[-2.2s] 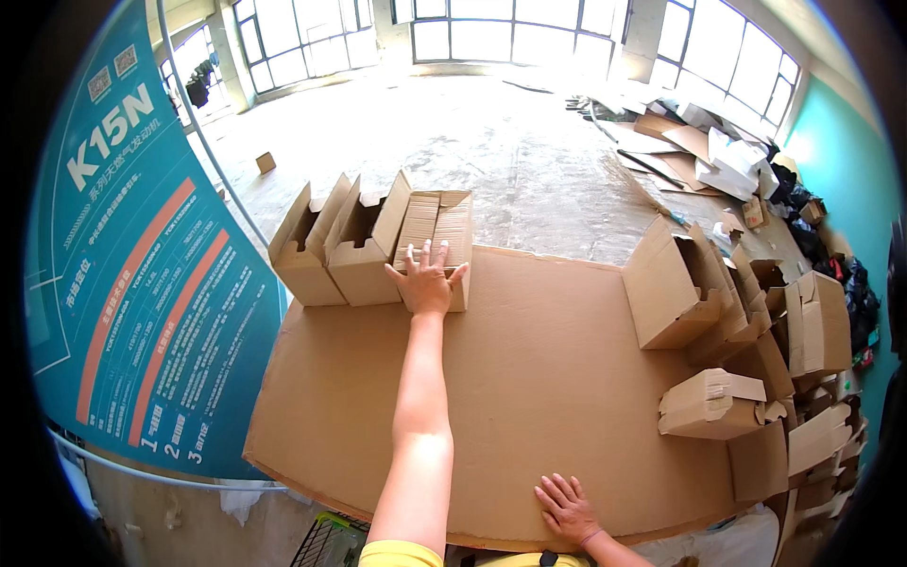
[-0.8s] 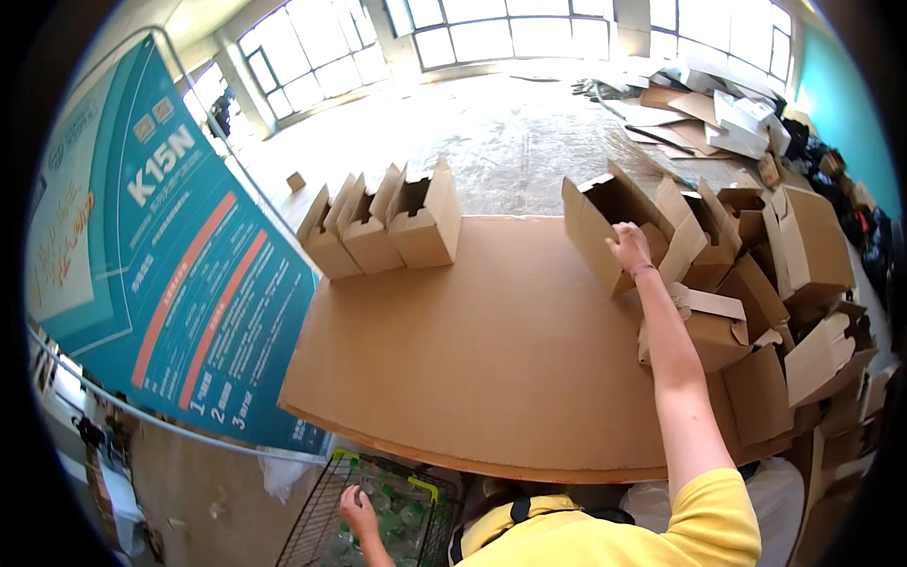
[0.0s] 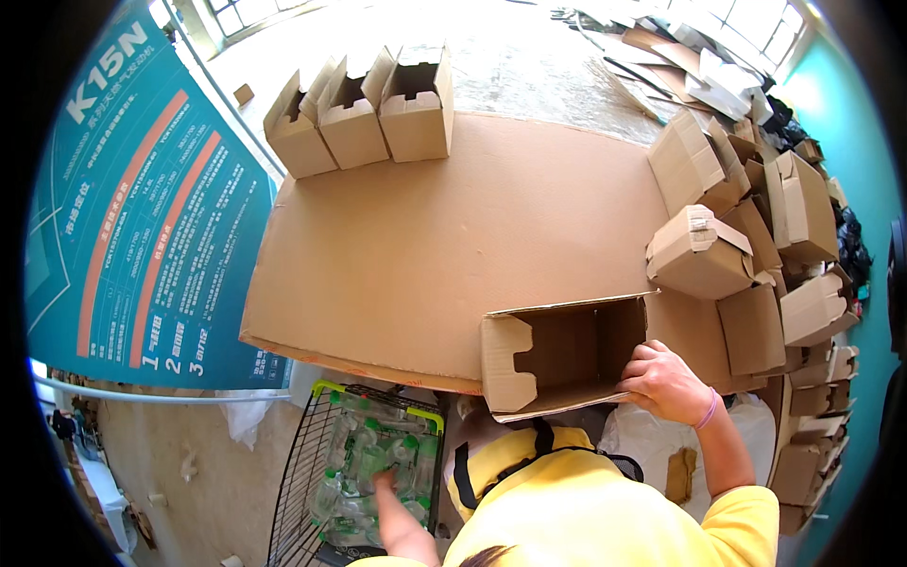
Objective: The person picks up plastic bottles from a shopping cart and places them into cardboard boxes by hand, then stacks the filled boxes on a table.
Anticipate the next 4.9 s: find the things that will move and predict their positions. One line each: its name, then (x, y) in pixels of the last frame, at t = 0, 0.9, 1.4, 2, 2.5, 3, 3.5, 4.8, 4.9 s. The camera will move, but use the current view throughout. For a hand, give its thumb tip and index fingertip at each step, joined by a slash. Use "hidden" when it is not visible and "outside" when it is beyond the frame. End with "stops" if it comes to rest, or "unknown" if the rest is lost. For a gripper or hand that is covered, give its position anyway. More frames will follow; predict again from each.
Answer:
brown cardboard box: (567, 357) (563, 359) (559, 355) (570, 348) (558, 333) (555, 330) (555, 324) (548, 328) (550, 329)
clear plastic bottle with green cap: (376, 456) (396, 441) (350, 442) (601, 351) (588, 338) (580, 330) (553, 328) stops
clear plastic bottle with green cap: hidden hidden hidden hidden hidden hidden (373, 443) (362, 378) (500, 341)
left hand: (397, 467)/(388, 470) (413, 459)/(405, 438) (364, 432)/(349, 430) (619, 369)/(626, 329) (556, 335)/(551, 328) (572, 333)/(573, 309) (392, 441)/(385, 439) (340, 425)/(335, 319) (490, 399)/(461, 265)
right hand: (624, 401)/(625, 394) (629, 404)/(626, 398) (613, 404)/(615, 402) (608, 407)/(617, 396) (598, 402)/(600, 396) (602, 393)/(606, 384) (605, 388)/(611, 380) (601, 393)/(605, 389) (602, 394)/(605, 388)

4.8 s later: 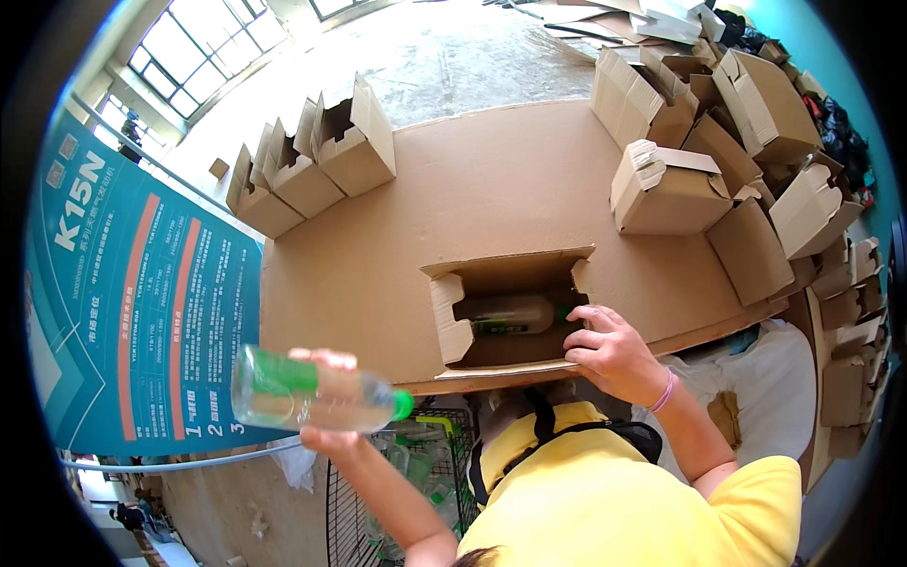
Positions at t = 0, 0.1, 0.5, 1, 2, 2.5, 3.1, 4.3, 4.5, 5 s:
brown cardboard box: (510, 312) (516, 312) (531, 302) (539, 303) (517, 309) (520, 311) (483, 306) (417, 141) (409, 127) (412, 118)
clear plastic bottle with green cap: (319, 393) (379, 343) (536, 317) (531, 322) (521, 332) hidden hidden hidden hidden hidden
left hand: (310, 433)/(300, 351) (393, 393)/(362, 285) (519, 354)/(522, 302) (546, 338)/(539, 340) (472, 372)/(452, 344) (470, 261)/(458, 229) (509, 399)/(480, 341) (455, 174)/(437, 146) (442, 153)/(424, 127) (434, 140)/(417, 114)
right hand: (576, 365)/(578, 360) (577, 366)/(578, 360) (575, 367)/(583, 359) (572, 370)/(583, 364) (582, 345)/(589, 312) (579, 324)/(599, 290) (533, 236)/(522, 231) (522, 350)/(510, 327) stops

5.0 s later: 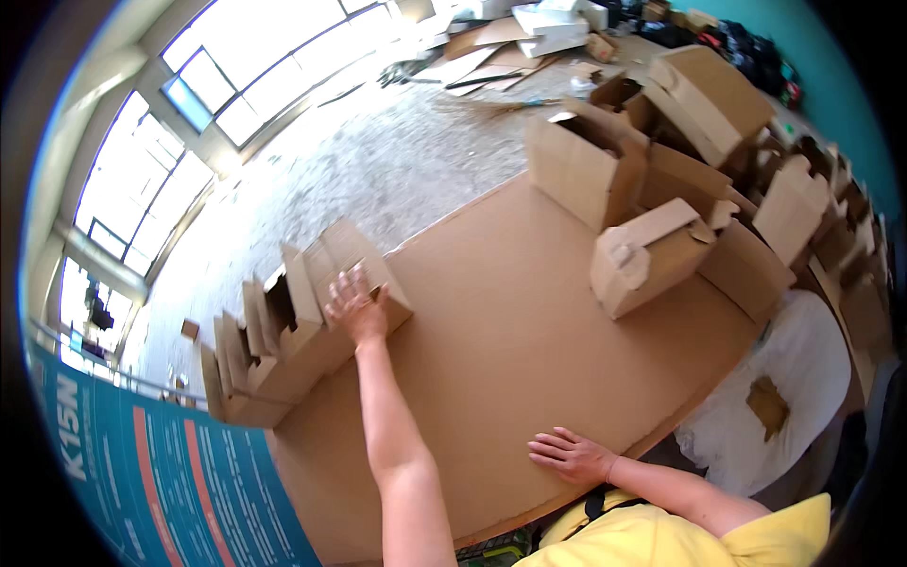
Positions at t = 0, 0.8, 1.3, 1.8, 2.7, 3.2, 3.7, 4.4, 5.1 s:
brown cardboard box: (585, 164) (585, 164) (572, 162) (458, 296) (558, 465) (559, 461) (546, 465) (537, 481) (539, 481)
clear plastic bottle with green cap: hidden hidden hidden hidden hidden (507, 558) outside (459, 546) (539, 462)
left hand: (386, 288)/(357, 267) (530, 473)/(514, 455) (542, 477)/(525, 459) (541, 471)/(526, 453) outside (532, 565)/(504, 554) outside outside/(350, 553) (506, 503)/(507, 459)
right hand: (555, 467)/(533, 455) (555, 413)/(551, 412) (573, 176)/(572, 159) (539, 321)/(545, 313) (639, 481)/(637, 478) (644, 480)/(637, 479) (631, 482)/(629, 478) (619, 495)/(620, 488) (615, 496)/(611, 492)

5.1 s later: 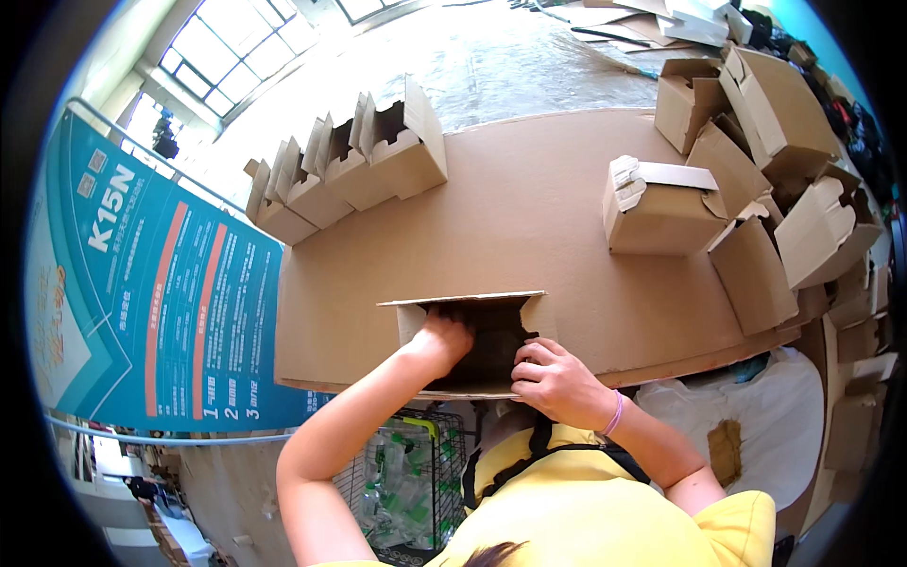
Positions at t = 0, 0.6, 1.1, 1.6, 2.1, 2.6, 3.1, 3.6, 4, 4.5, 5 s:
brown cardboard box: (472, 344) (467, 323) (445, 327) (452, 332) (457, 334) (448, 332) (444, 333) (463, 332) (491, 322) (506, 319) (492, 321)
clear plastic bottle with green cap: (489, 344) (506, 323) (495, 321) stops
clear plastic bottle with green cap: hidden hidden hidden hidden hidden (437, 473) (320, 433) (451, 320) (510, 347) (490, 353) (492, 356)
left hand: (443, 367)/(464, 328) (481, 322)/(477, 325) (352, 369)/(353, 359) (474, 474)/(464, 472) (471, 489)/(469, 483) (439, 494)/(440, 485) (308, 448)/(300, 451) (422, 327)/(399, 316) (495, 359)/(494, 334) (442, 361)/(456, 343) (466, 360)/(467, 352)
right hand: (527, 395)/(525, 389) (526, 384)/(524, 378) (534, 380)/(534, 374) (547, 381)/(550, 374) (552, 384)/(553, 375) (545, 379)/(548, 371) (533, 381)/(536, 374) (544, 380)/(551, 377) (539, 384)/(546, 382) (537, 381)/(540, 380) (532, 384)/(535, 379)

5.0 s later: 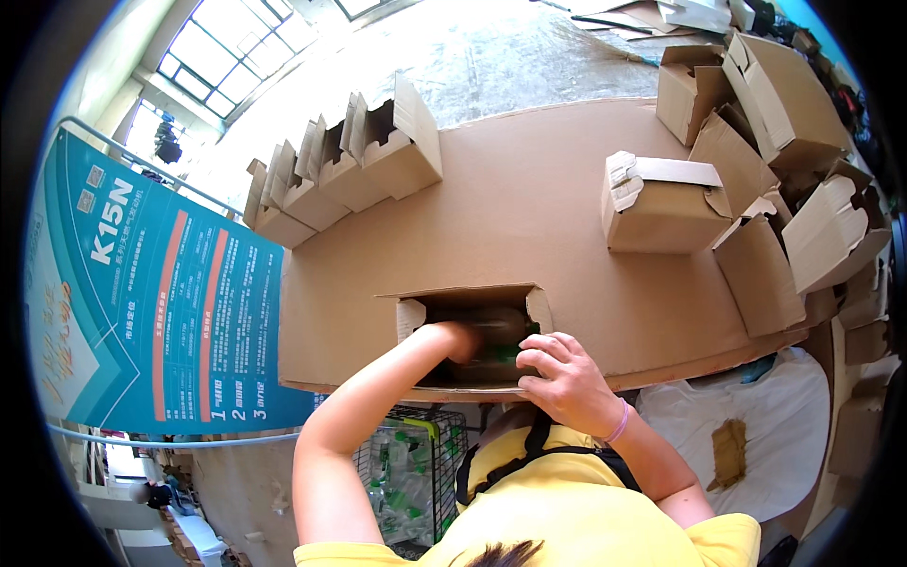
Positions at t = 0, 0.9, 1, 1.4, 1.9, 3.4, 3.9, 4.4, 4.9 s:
brown cardboard box: (472, 337) (474, 334) (469, 337) (465, 337) (476, 287) (458, 122) stops
left hand: (464, 362)/(466, 353) (411, 273)/(397, 245) (438, 292)/(432, 264) (462, 412)/(450, 345) (519, 361)/(495, 328) (482, 150)/(462, 125) (469, 326)/(455, 298) (451, 360)/(437, 337) (448, 361)/(434, 339)
right hand: (525, 391)/(528, 387) (544, 348)/(571, 307) (545, 348)/(568, 311) (551, 295)/(545, 275) (529, 209)/(524, 199) (548, 358)/(546, 333) (590, 318)/(590, 288) (771, 137)/(766, 149) (813, 131)/(834, 168)

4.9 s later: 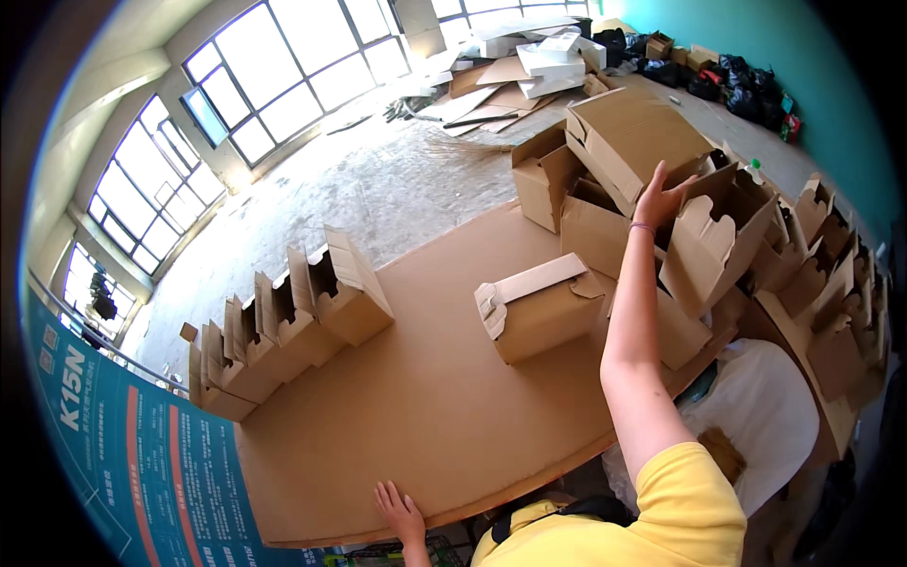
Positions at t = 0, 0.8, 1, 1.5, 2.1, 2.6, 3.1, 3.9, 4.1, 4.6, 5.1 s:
brown cardboard box: (636, 145) (627, 137) (617, 136) (617, 137) (605, 127) (401, 177) (382, 481) (435, 494) (415, 495) (411, 498) (405, 496)
clear plastic bottle with green cap: hidden hidden hidden hidden hidden hidden hidden (395, 547) (396, 555) outside (276, 551)
left hand: (407, 498)/(388, 483) (405, 498)/(388, 484) (404, 500)/(387, 485) (405, 497)/(390, 484) (408, 497)/(392, 484) (413, 494)/(397, 481) outside/(378, 566) (401, 539)/(400, 545) (396, 540)/(398, 542) outside outside/(255, 524)
right hand: (662, 159)/(697, 175) (643, 158)/(680, 162) (635, 154)/(678, 152) (662, 121)/(695, 126) (659, 95)/(675, 108) (473, 183)/(504, 185) (423, 491)/(428, 482) (482, 516)/(476, 510) (476, 526)/(471, 523) (469, 520)/(468, 514) (476, 513)/(472, 505)

